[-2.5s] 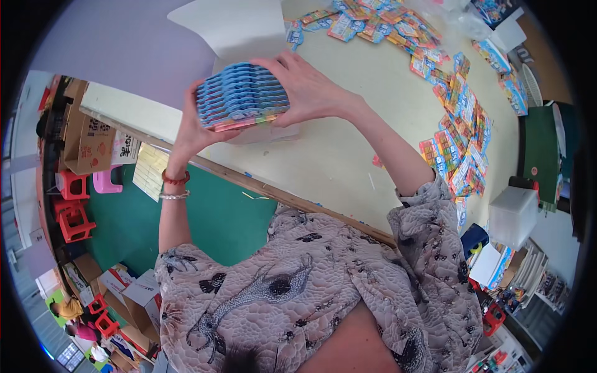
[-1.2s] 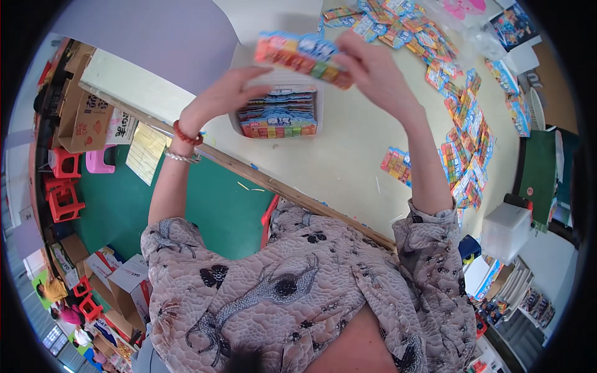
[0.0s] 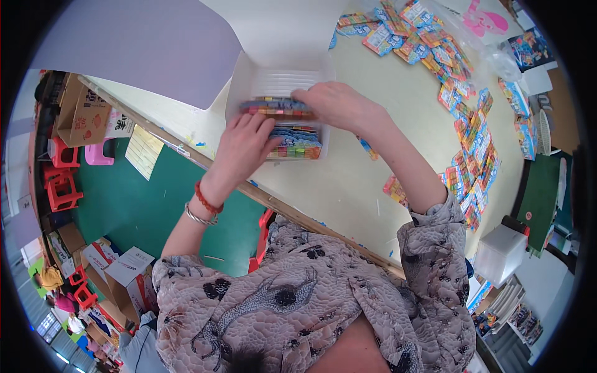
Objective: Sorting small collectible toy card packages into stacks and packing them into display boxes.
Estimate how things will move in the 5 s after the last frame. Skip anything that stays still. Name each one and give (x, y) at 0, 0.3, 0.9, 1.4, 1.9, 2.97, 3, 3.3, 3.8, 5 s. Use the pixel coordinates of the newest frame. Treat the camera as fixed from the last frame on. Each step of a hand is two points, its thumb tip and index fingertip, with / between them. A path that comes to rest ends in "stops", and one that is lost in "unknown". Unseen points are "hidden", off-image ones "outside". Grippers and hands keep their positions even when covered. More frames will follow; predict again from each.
white display box with lid: (282, 98) (282, 98) (282, 98) (282, 98) (282, 98) (279, 112) stops
small bunch of colorful card packs: (276, 108) (277, 115) (267, 103) (278, 124) (279, 118) (276, 127) stops
left hand: (279, 139)/(270, 124) (275, 148)/(271, 134) (272, 149)/(273, 134) (268, 144)/(265, 125) (252, 135)/(261, 116) (274, 173)/(278, 153) (273, 170)/(276, 150) (277, 178)/(281, 157) (278, 177)/(283, 158) (282, 182)/(283, 163)
right hand: (317, 116)/(301, 101) (305, 105)/(291, 91) (291, 112)/(280, 85) (297, 132)/(278, 108) (309, 129)/(283, 97) (309, 143)/(287, 114) (310, 142)/(288, 115) (308, 135)/(292, 112) (308, 145)/(279, 111) (314, 143)/(273, 106)

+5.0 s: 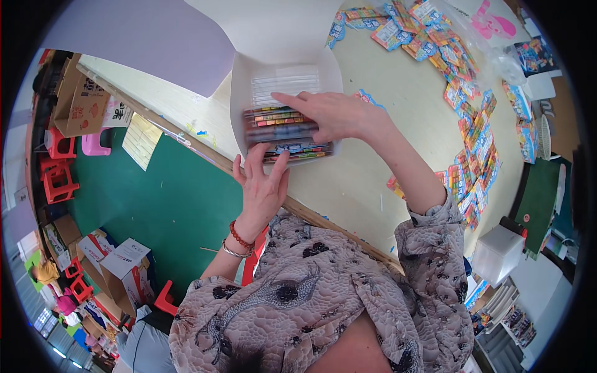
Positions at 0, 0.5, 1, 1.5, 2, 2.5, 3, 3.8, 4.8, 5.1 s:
stack of colorful card packs: (287, 136) (284, 133) (289, 141) (297, 142) (299, 144) (300, 145) (291, 143) (291, 143) stops
colorful card pack: (370, 103) (370, 103) (370, 103) (379, 124) (395, 118) (288, 125) hidden hidden hidden hidden
left hand: (284, 172)/(287, 153) (284, 171)/(287, 151) (287, 170)/(286, 149) (302, 159)/(288, 116) (312, 166)/(297, 115) (281, 162)/(282, 127) (267, 122)/(274, 103) (268, 122)/(273, 101) (274, 125)/(277, 103) (275, 124)/(276, 102)
right hand: (319, 135)/(278, 95) (301, 126)/(282, 93) (305, 136)/(286, 108) (356, 110)/(364, 90) (393, 107)/(400, 93) (289, 112)/(282, 108) (315, 123)/(304, 101) (316, 140)/(307, 112) (322, 151)/(317, 138) (320, 148)/(314, 135)

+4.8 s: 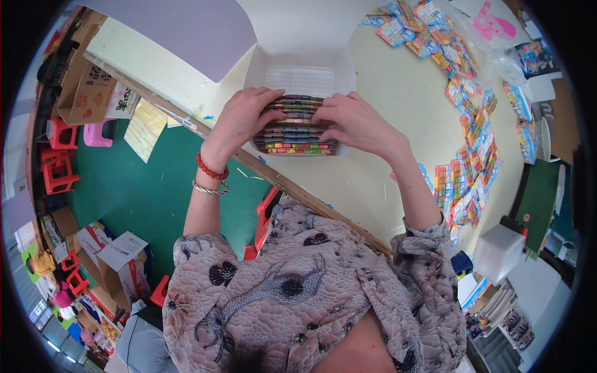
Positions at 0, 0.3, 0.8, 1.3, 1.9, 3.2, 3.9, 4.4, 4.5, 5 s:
stack of colorful card packs: hidden hidden hidden hidden hidden (412, 181) (408, 193) (403, 200) (404, 200) (406, 207)
colorful card pack: hidden hidden hidden hidden hidden (428, 182) (412, 191) (401, 203) (401, 203) hidden
colorful card pack: hidden hidden hidden hidden hidden (447, 169) (428, 166) (427, 164) (439, 164) (427, 172)
left hand: (279, 112)/(283, 91) (280, 110)/(282, 90) (278, 112)/(283, 91) (277, 119)/(282, 90) (285, 137)/(281, 94) (393, 179)/(413, 158) (395, 187)/(421, 159) (392, 198)/(408, 170) (392, 198)/(408, 171) (389, 206)/(413, 183)
right hand: (327, 139)/(322, 126) (324, 136)/(319, 123) (325, 130)/(322, 121) (324, 135)/(320, 124) (321, 138)/(318, 124) (436, 185)/(453, 181) (432, 175)/(444, 171) (427, 172)/(440, 166) (437, 172)/(451, 166) (429, 180)/(442, 171)

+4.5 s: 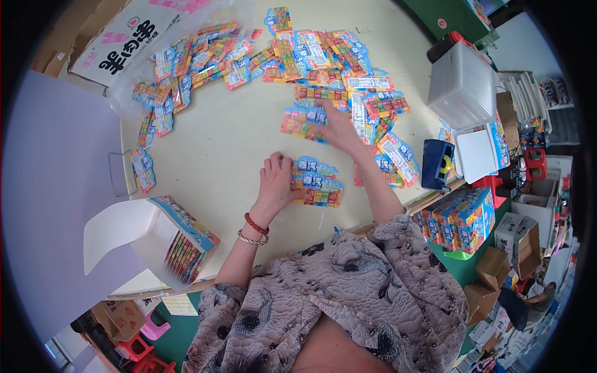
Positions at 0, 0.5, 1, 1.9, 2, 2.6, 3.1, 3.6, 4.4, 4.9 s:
stack of colorful card packs: (315, 186) (318, 193) (318, 196) (321, 204) (317, 207) (306, 190) (317, 192) (299, 200) (319, 215) (308, 215)
colorful card pack: (306, 123) (301, 147) hidden hidden hidden hidden hidden hidden hidden hidden
colorful card pack: (399, 157) (399, 157) (395, 152) (372, 178) (365, 178) (303, 181) hidden hidden hidden hidden
colorful card pack: (384, 172) (384, 172) (384, 172) (355, 159) (347, 161) hidden hidden hidden hidden hidden
colorful card pack: (386, 104) (386, 104) (386, 104) (386, 104) (386, 104) (386, 104) (387, 104) (323, 150) (317, 186) (309, 190)
colorful card pack: (362, 117) (362, 117) (362, 117) (362, 117) (362, 117) (362, 117) (362, 117) (309, 163) (299, 168) (299, 168)
left hand: (306, 198)/(290, 166) (306, 208)/(294, 176) (305, 210)/(297, 180) (294, 218)/(307, 188) (295, 219)/(303, 187) (293, 196)/(266, 161) (308, 207)/(299, 181) (294, 215)/(282, 191) (310, 229)/(307, 206) (303, 226)/(285, 193)
right hand: (311, 132)/(317, 109) (310, 148)/(311, 128) (395, 164)/(410, 150) (372, 184)/(396, 167) (362, 189)/(387, 171) (319, 172)/(312, 176) (389, 103)/(402, 97) (328, 157)/(355, 142) (330, 194)/(335, 166) (325, 199)/(328, 173)

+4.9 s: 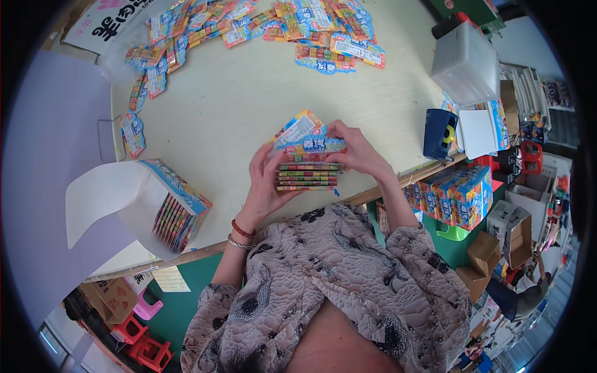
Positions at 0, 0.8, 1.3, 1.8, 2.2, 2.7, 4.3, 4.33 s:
stack of colorful card packs: (307, 176) (305, 173) (302, 176) (292, 146) (293, 154) (298, 170) (296, 144) (297, 144)
colorful card pack: (298, 129) (263, 132) (241, 135) (282, 175) (281, 172) hidden hidden hidden
colorful card pack: (358, 50) (358, 50) (358, 50) (358, 50) (358, 50) (358, 50) (299, 122) (300, 122)
colorful card pack: hidden hidden hidden hidden hidden (349, 15) (330, 10) (334, 11)
left hand: (302, 189)/(284, 151) (305, 192)/(286, 151) (237, 134)/(234, 125) (301, 202)/(308, 191) (280, 189)/(256, 169) (286, 190)/(278, 145) (279, 170)/(275, 125) (279, 169)/(274, 124)
right hand: (326, 161)/(329, 134) (318, 192)/(315, 151) (320, 187)/(316, 154) (311, 161)/(305, 128) (311, 167)/(298, 137) (329, 97)/(331, 80) (333, 31)/(355, 13) (336, 32)/(355, 16)

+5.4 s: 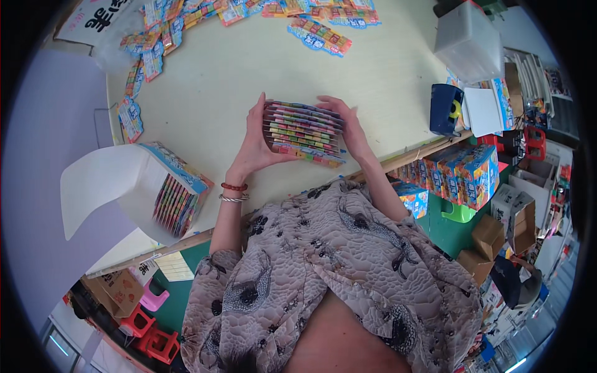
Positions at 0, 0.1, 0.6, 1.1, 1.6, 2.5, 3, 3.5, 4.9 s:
stack of colorful card packs: (303, 131) (303, 132) (286, 130) (285, 130) (287, 127) (288, 127) (289, 128) (187, 181) (151, 169)
left hand: (297, 157)/(262, 94) (298, 160)/(262, 98) (286, 160)/(237, 109) (282, 156)/(238, 107) (284, 154)/(239, 106) (288, 154)/(238, 106) (288, 155)/(253, 109) (195, 208)/(139, 188) (154, 182)/(131, 172)
right hand: (352, 104)/(321, 98) (364, 120)/(332, 101) (331, 121)/(312, 92) (326, 108)/(313, 88) (320, 112)/(311, 94) (322, 110)/(316, 92) (316, 147)/(306, 100) (235, 170)/(181, 139) (171, 148)/(140, 143)

